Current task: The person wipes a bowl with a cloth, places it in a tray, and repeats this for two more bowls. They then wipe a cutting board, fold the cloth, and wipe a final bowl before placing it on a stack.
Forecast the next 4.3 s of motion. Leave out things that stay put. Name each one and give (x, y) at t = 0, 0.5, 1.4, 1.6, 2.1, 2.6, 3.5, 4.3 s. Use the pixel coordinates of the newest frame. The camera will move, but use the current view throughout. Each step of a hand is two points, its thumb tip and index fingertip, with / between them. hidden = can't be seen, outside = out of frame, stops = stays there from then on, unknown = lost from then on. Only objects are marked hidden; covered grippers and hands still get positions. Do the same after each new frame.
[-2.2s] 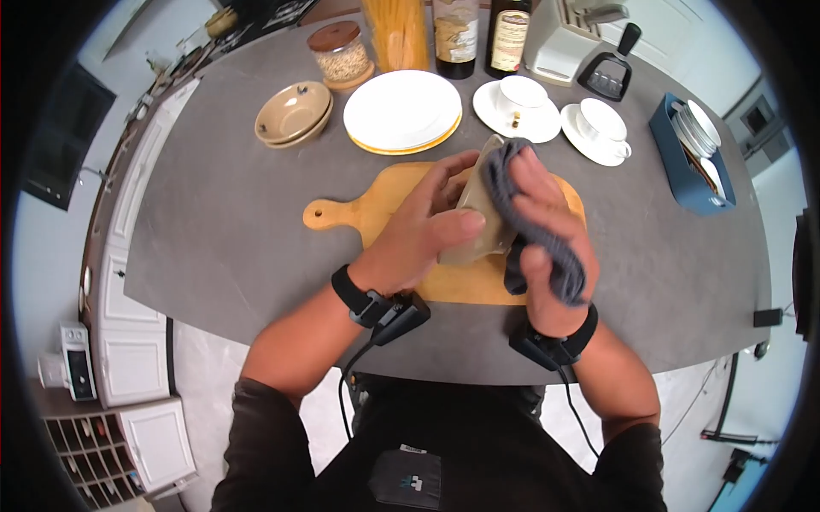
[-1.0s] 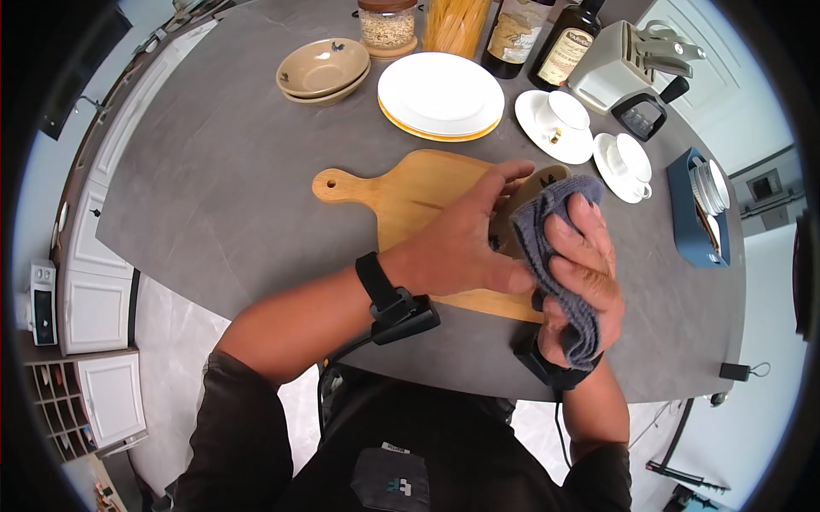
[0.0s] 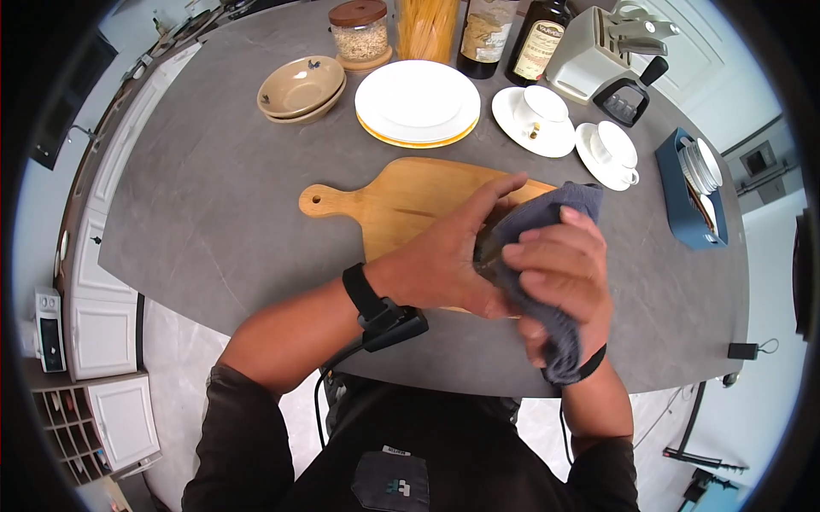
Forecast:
tan ceramic bowl: (512, 256) (531, 267) (537, 276) (536, 287) (529, 272) (529, 257) (491, 219) (494, 217)
gray-blue cloth: (541, 256) (584, 233) (590, 241) (598, 243) (592, 263) (578, 245) (540, 220) (527, 229)
left hand: (514, 323)/(524, 178) (515, 315)/(530, 190) (515, 319)/(537, 204) (514, 332)/(542, 218) (545, 287)/(507, 270) (542, 288)/(486, 275) (479, 170)/(461, 218) (468, 164)/(461, 220)
right hand: (500, 321)/(517, 282) (605, 200)/(562, 188) (621, 206)/(565, 203) (627, 219)/(572, 214) (559, 236)/(564, 224) (600, 209)/(568, 207) (520, 246)/(542, 167) (490, 321)/(494, 266)

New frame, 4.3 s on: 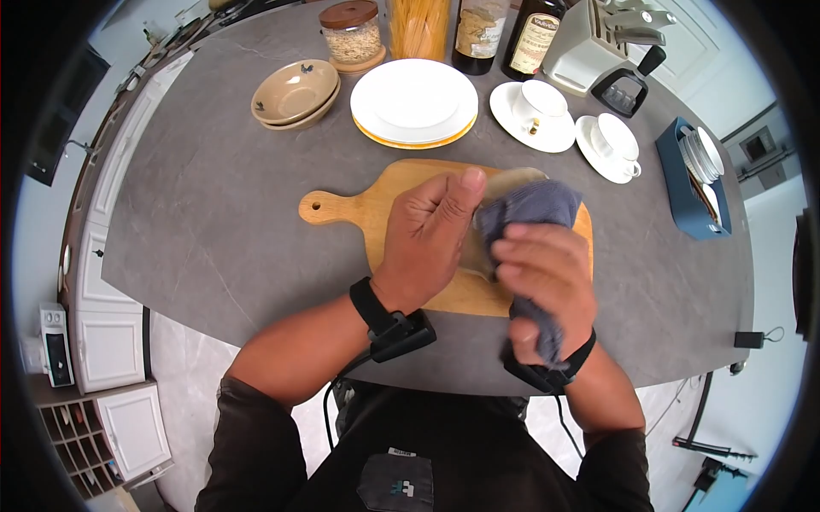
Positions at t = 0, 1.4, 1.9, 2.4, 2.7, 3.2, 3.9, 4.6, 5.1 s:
tan ceramic bowl: (497, 220) (517, 238) (513, 266) (513, 233) (486, 218) (501, 214) (516, 230) (521, 226) (516, 251)
gray-blue cloth: (530, 233) (564, 252) (566, 251) (561, 229) (524, 215) (557, 246) (542, 237) (564, 251) (569, 241)
left hand: (468, 167)/(463, 224) (503, 209)/(467, 243) (521, 240)/(468, 255) (503, 205)/(476, 237) (477, 179)/(469, 219) (472, 173)/(469, 223) (506, 213)/(481, 243) (485, 194)/(480, 230) (514, 224)/(477, 241)
right hand: (496, 329)/(499, 271) (584, 195)/(544, 181) (563, 249)/(551, 210) (565, 224)/(561, 172) (472, 318)/(493, 221) (561, 234)/(555, 210) (497, 306)/(510, 260) (584, 191)/(547, 176) (538, 244)/(552, 190)

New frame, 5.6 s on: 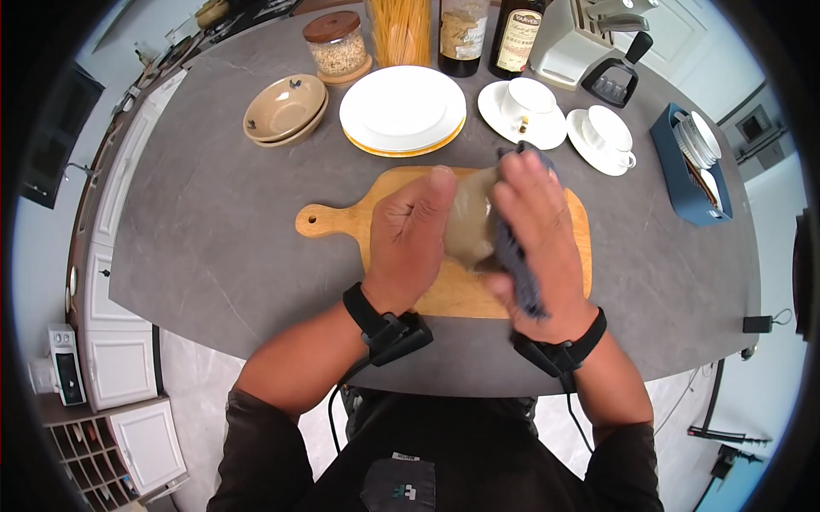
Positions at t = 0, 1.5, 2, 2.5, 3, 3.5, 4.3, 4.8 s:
tan ceramic bowl: (477, 218) (483, 212) (491, 245) (494, 221) (486, 230) (488, 221) (494, 261) (487, 214)
gray-blue cloth: (518, 237) (545, 224) (534, 227) (545, 250) (533, 225) (542, 216) (536, 237) (547, 216)
left hand: (439, 172)/(460, 213) (434, 171)/(444, 223) (467, 208)/(456, 243) (444, 181)/(444, 232) (454, 193)/(453, 238) (445, 182)/(467, 221) (500, 234)/(467, 255) (435, 174)/(440, 217)
right hand: (472, 279)/(484, 188) (531, 226)/(539, 192) (527, 249)/(534, 216) (542, 255)/(552, 235) (517, 265)/(528, 237) (522, 229)/(525, 203) (513, 244)/(536, 212) (544, 201)/(546, 184)

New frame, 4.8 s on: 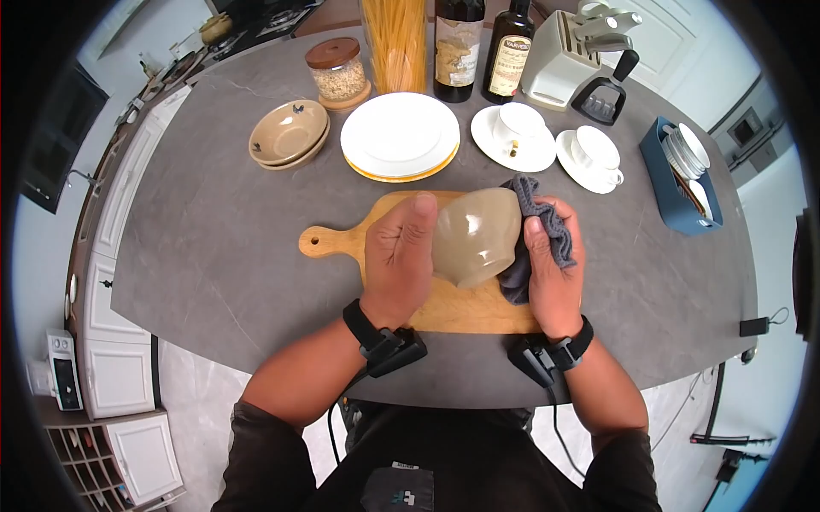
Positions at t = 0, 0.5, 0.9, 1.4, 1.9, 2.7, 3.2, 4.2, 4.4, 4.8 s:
tan ceramic bowl: (477, 236) (463, 247) (464, 225) (480, 244) (464, 215) (448, 214) (449, 218) (457, 213) (446, 213) (422, 201)
gray-blue cloth: (533, 236) (497, 235) (519, 234) (539, 230) (494, 233) (490, 255) (503, 257) (503, 263) (502, 276) (517, 270)
left hand: (429, 200)/(435, 240) (446, 216)/(450, 250) (427, 198)/(442, 236) (457, 230)/(447, 259) (444, 204)/(445, 238) (408, 183)/(436, 214) (417, 185)/(429, 229) (409, 181)/(439, 206) (393, 170)/(433, 174) (374, 158)/(397, 158)
right hand: (530, 223)/(532, 206) (487, 274)/(483, 256) (495, 257)/(500, 232) (539, 231)/(535, 213) (485, 294)/(477, 275) (491, 283)/(480, 246) (498, 270)/(503, 248) (496, 280)/(499, 256) (492, 291)/(493, 274) (511, 263)/(517, 248)

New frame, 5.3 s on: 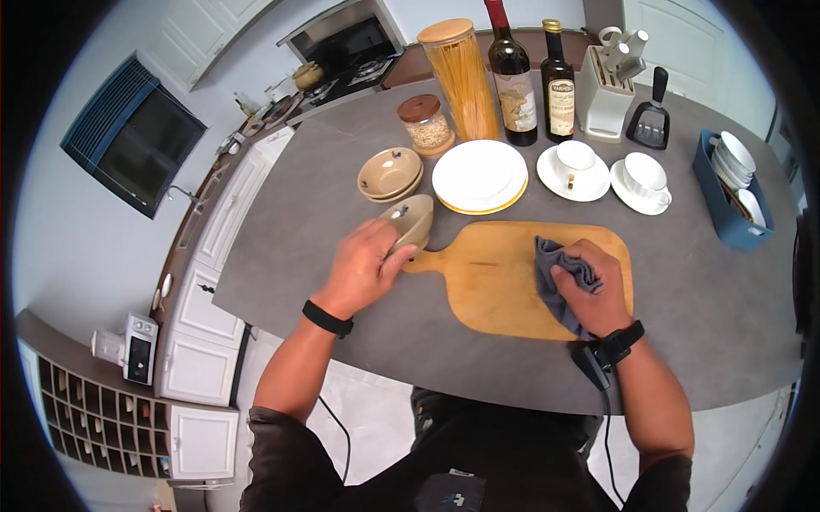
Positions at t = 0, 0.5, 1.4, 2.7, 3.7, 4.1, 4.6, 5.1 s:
tan ceramic bowl: (406, 225) (366, 238) (481, 160) stops
tan ceramic bowl: (389, 173) (389, 173) (389, 173) (390, 172) (507, 239) (519, 256) (524, 248) (524, 251)
gray-blue cloth: (561, 279) (561, 280) (562, 276) (562, 277) (591, 255) (583, 258) (542, 261) (541, 278)
left hand: (413, 248)/(395, 247) (375, 260)/(362, 256) (492, 187)/(485, 180) (375, 184)/(366, 200) (473, 217)/(483, 218) (504, 234)/(503, 232) (525, 266)/(517, 222) (525, 274)/(517, 217)
right hand: (558, 272)/(563, 260) (557, 273)/(562, 261) (555, 272)/(560, 259) (554, 272)/(559, 259) (599, 227)/(595, 227) (579, 243)/(583, 231) (542, 280)/(538, 261) (535, 305)/(526, 283)

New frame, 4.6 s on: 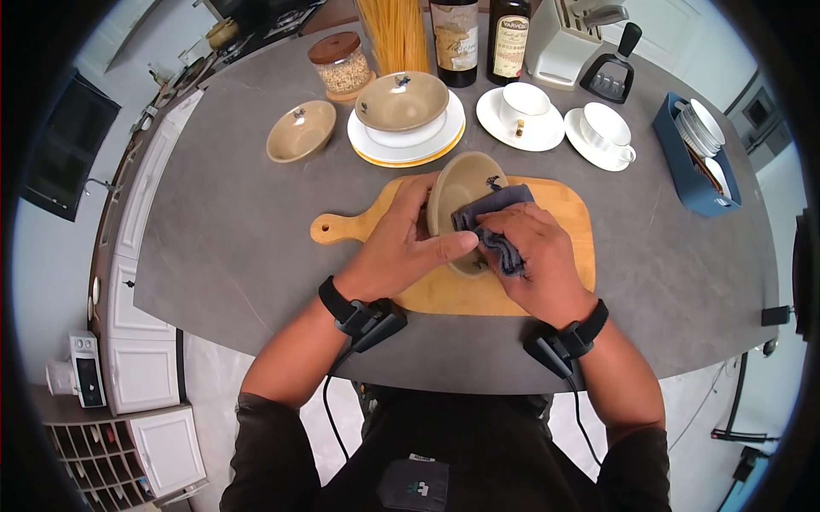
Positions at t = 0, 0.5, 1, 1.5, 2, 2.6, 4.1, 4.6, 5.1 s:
tan ceramic bowl: (469, 212) (467, 213) (463, 217) (460, 221) (456, 216) (459, 229) (452, 223) stops
gray-blue cloth: (493, 228) (494, 250) (496, 253) (501, 223) (494, 284) (488, 221) (493, 258) (504, 220) (497, 248)
left hand: (475, 239)/(460, 178) (475, 249)/(458, 172) (474, 245)/(460, 174) (471, 241)/(459, 174) (470, 238)/(456, 174) (472, 247)/(467, 180) (461, 238)/(458, 178) (461, 232)/(460, 177) (456, 220)/(459, 171)
right hand: (494, 250)/(489, 229) (487, 283)/(476, 258) (494, 290)/(482, 263) (516, 258)/(494, 226) (471, 293)/(473, 269) (507, 241)/(487, 214) (484, 284)/(467, 262) (509, 267)/(483, 236) (495, 293)/(466, 258)

